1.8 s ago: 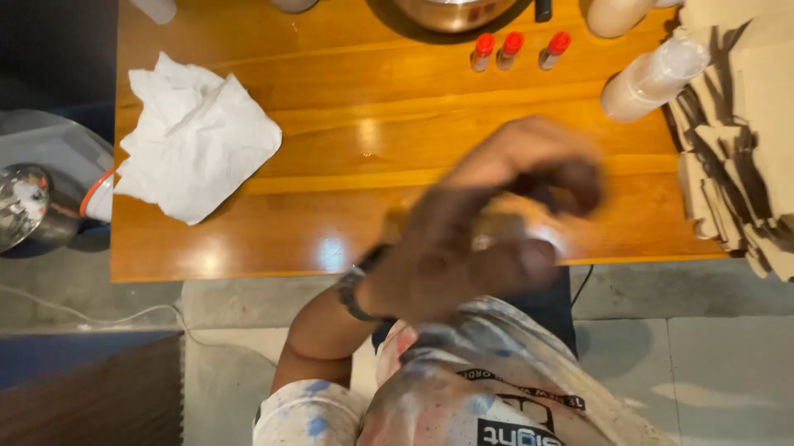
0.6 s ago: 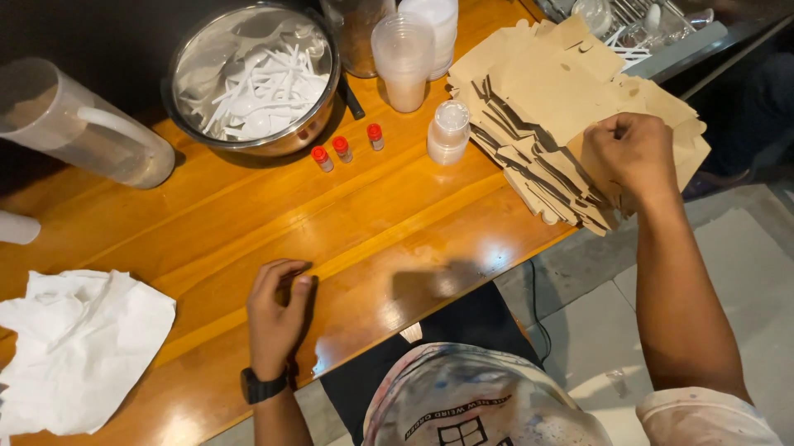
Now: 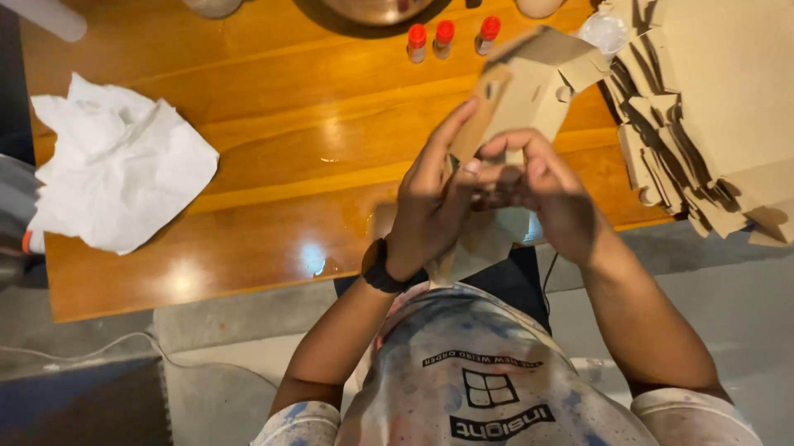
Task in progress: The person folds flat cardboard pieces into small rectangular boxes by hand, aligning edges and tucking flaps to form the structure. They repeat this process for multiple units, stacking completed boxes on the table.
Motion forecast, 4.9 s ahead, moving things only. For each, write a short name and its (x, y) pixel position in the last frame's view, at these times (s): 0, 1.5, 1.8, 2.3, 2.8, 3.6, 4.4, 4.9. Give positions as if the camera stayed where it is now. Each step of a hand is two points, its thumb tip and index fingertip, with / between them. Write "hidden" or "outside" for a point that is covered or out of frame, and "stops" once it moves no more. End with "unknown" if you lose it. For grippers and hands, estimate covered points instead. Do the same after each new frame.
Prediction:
brown cardboard box blank: (521, 130) (510, 89) (516, 50) outside outside outside outside outside
left hand: (470, 168)/(471, 104) (425, 110)/(427, 97) (429, 91)/(428, 87) outside outside outside outside outside
right hand: (548, 158)/(505, 142) (461, 87)/(479, 100) (462, 88)/(475, 93) outside outside outside outside outside

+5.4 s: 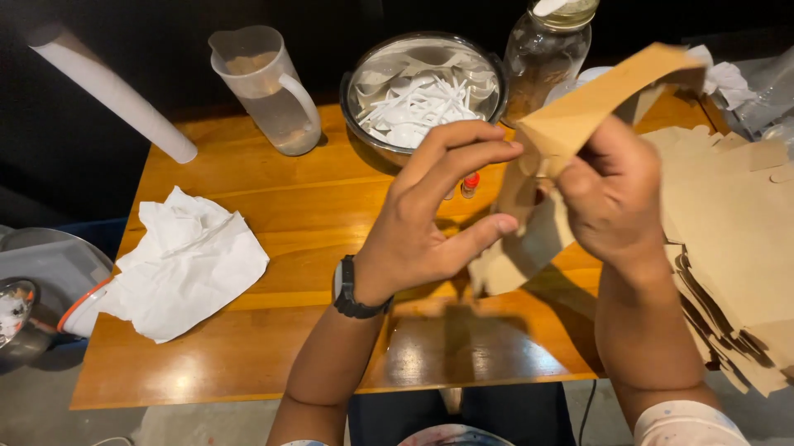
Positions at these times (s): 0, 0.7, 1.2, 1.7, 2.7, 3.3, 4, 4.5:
brown cardboard box blank: (552, 167) (523, 145) (517, 174) (521, 150) (462, 179) (447, 157) stops
left hand: (511, 212)/(511, 150) (479, 153)/(470, 124) (476, 147)/(494, 105) (466, 156)/(450, 96) (464, 158)/(461, 162) (494, 166)/(486, 172) (492, 173)/(483, 173) (486, 170)/(485, 172)
right hand: (556, 153)/(542, 138) (489, 131)/(489, 137) (495, 143)/(495, 142) (482, 167)/(462, 142) (525, 165)/(525, 136) (516, 161)/(551, 122) (512, 162)/(536, 132) (510, 156)/(531, 144)

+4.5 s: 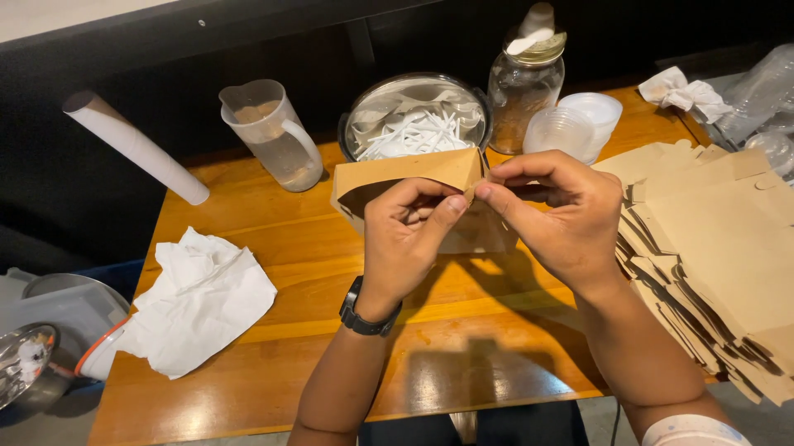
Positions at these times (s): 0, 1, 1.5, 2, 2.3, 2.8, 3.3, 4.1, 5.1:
brown cardboard box blank: (422, 192) (429, 206) (422, 211) (421, 220) (420, 220) (417, 213) (392, 221) (389, 191) (525, 112)
left hand: (460, 198)/(461, 199) (478, 216)/(466, 213) (481, 219)/(475, 212) (489, 244)/(473, 229) (483, 246)/(471, 221) (462, 228)/(459, 219) (454, 229)/(443, 219) (393, 197)/(392, 189) (493, 224)/(494, 210)
right hand: (481, 185)/(498, 173) (493, 201)/(508, 179) (495, 212)/(517, 189) (497, 227)/(515, 206) (502, 235)/(523, 211) (480, 241)/(502, 197) (466, 243)/(488, 214) (503, 234)/(440, 190) (517, 193)/(491, 187)

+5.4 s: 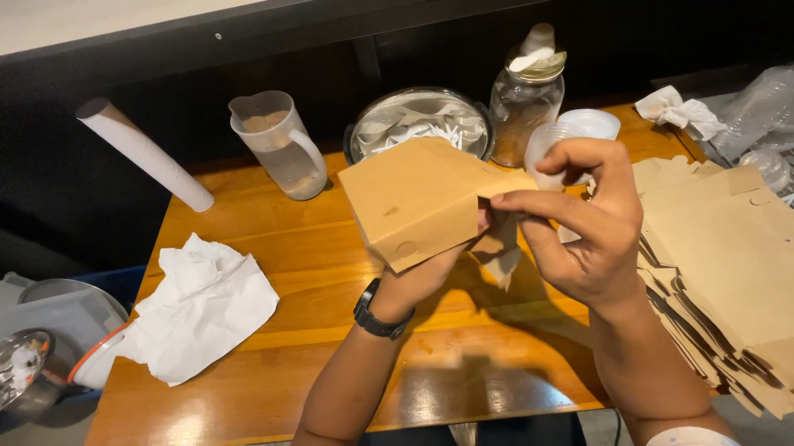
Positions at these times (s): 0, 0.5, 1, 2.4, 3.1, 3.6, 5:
brown cardboard box blank: (428, 202) (422, 189) (425, 200) (418, 207) (413, 200) (409, 202) (452, 160)
left hand: (476, 227)/(483, 210) (476, 221)/(469, 200) (477, 221)/(472, 212) (453, 194)/(447, 202) (459, 203)/(461, 222) (452, 195)/(444, 198) (469, 220)/(456, 186)
right hand: (533, 196)/(499, 195) (507, 191)/(535, 164) (497, 195)/(540, 169) (501, 245)/(492, 223) (483, 213)/(509, 228) (478, 219)/(484, 222) (483, 220)/(488, 200)

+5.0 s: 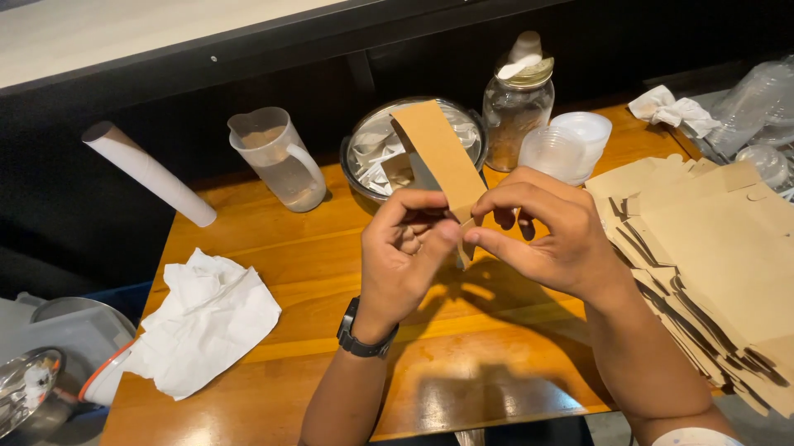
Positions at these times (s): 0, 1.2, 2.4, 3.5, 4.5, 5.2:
brown cardboard box blank: (437, 171) (452, 172) (472, 233) (429, 223) (430, 187) (426, 186)
left hand: (455, 228)/(442, 196) (457, 244)/(459, 229) (474, 236)/(467, 209) (405, 210)/(387, 205) (431, 210)/(413, 203) (425, 214)/(411, 211)
right hand: (469, 228)/(473, 209) (497, 237)/(502, 214) (496, 218)/(540, 187) (446, 318)/(466, 162) (470, 213)/(484, 215) (520, 211)/(499, 164)

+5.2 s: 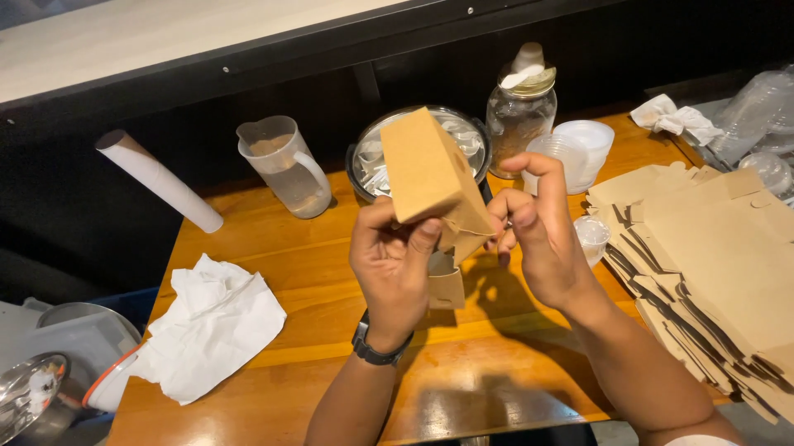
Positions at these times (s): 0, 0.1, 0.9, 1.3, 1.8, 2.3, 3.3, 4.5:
brown cardboard box blank: (432, 192) (468, 191) (495, 175) (480, 180) (490, 186) (391, 262) (326, 271) (326, 271)
brown cardboard box blank: (705, 266) (705, 266) (705, 266) (705, 266) (705, 266) (705, 266) outside hidden
left hand: (431, 219)/(416, 216) (486, 258)/(491, 263) (440, 240)/(411, 160) (443, 210)/(393, 152) (488, 262)/(436, 173) (388, 298)/(372, 266) (513, 308)/(513, 217) (491, 238)/(484, 225)
right hand: (524, 215)/(503, 170) (559, 197)/(505, 152) (552, 188)/(565, 99) (521, 198)/(531, 117) (541, 215)/(525, 131) (627, 280)/(650, 213) outside (528, 213)/(513, 208)

